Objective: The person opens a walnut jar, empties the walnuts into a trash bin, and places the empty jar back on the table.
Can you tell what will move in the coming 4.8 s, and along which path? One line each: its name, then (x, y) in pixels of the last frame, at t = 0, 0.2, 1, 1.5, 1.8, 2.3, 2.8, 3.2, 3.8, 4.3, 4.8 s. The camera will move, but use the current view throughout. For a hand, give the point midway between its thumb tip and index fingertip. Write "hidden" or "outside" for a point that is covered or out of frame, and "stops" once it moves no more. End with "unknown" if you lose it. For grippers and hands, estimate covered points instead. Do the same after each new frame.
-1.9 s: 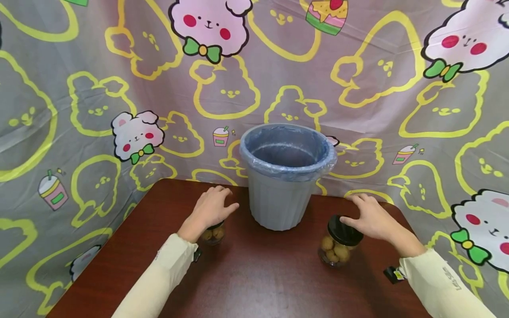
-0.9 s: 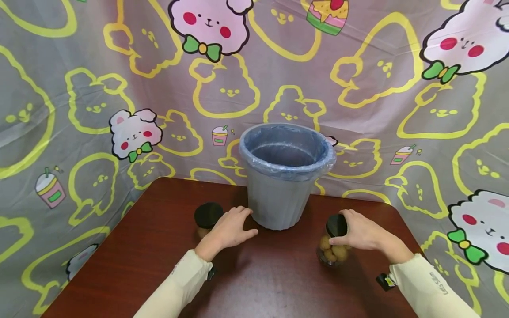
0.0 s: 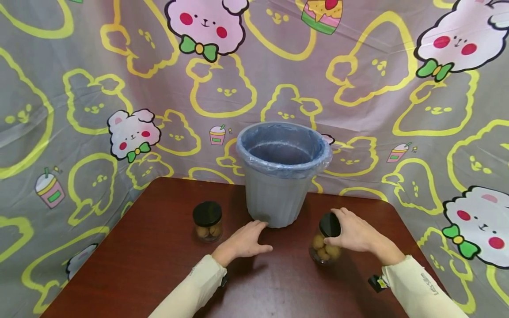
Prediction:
clear jar of walnuts: (326, 245) (322, 244) (302, 240) (293, 239) stops
black jar lid: (332, 226) (330, 225) (318, 224) (313, 221) (310, 222) stops
left hand: (270, 236) (270, 237) (279, 240) (284, 243) stops
right hand: (328, 226) (325, 225) (312, 223) (306, 220) (303, 220) (299, 219) stops

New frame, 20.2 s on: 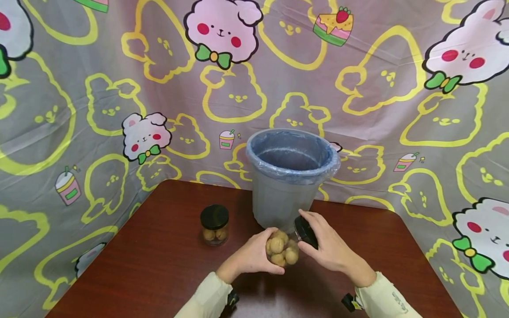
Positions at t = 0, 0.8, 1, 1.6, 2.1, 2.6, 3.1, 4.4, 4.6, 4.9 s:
black jar lid: (306, 231) (307, 229) (306, 229) (307, 233) (308, 229) (307, 229) (307, 232) (310, 230) (313, 230) (317, 230)

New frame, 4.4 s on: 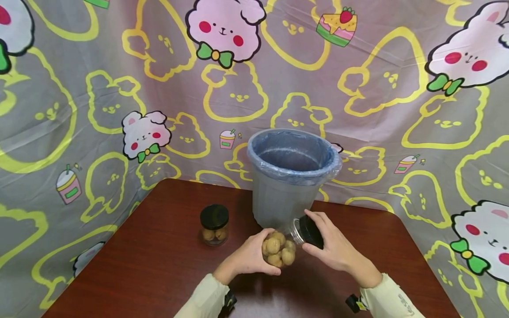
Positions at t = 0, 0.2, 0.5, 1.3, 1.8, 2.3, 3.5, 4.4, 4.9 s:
clear jar of walnuts: (285, 244) (283, 243) (282, 242) (276, 240) stops
black jar lid: (311, 231) (314, 231) (318, 231) (326, 234) (332, 236) (338, 238) (344, 246) (343, 250) (343, 250)
left hand: (279, 252) (278, 251) (275, 250) (267, 248) stops
right hand: (303, 228) (306, 228) (310, 228) (320, 231) (326, 233) (333, 235) (340, 243) (340, 249) (339, 251)

